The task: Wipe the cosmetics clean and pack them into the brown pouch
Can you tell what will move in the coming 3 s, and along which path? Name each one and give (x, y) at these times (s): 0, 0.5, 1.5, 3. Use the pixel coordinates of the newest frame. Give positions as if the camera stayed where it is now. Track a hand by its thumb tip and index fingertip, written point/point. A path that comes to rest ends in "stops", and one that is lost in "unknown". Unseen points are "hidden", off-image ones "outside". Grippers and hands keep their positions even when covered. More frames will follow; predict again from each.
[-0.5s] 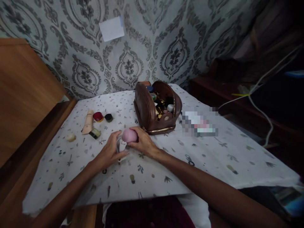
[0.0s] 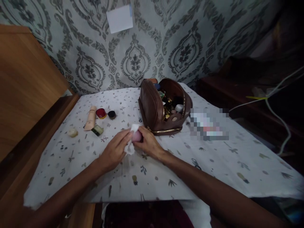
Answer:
pink round cosmetic container: (137, 136) (136, 135) (133, 140) (130, 142)
white wipe: (131, 142) (130, 139) (126, 140) (121, 141)
left hand: (125, 145)/(134, 133) (131, 140)/(130, 129) (129, 139)/(130, 129) (119, 129)/(124, 131)
right hand: (133, 141)/(131, 130) (132, 141)/(132, 129) (130, 148)/(131, 125) (126, 151)/(127, 132)

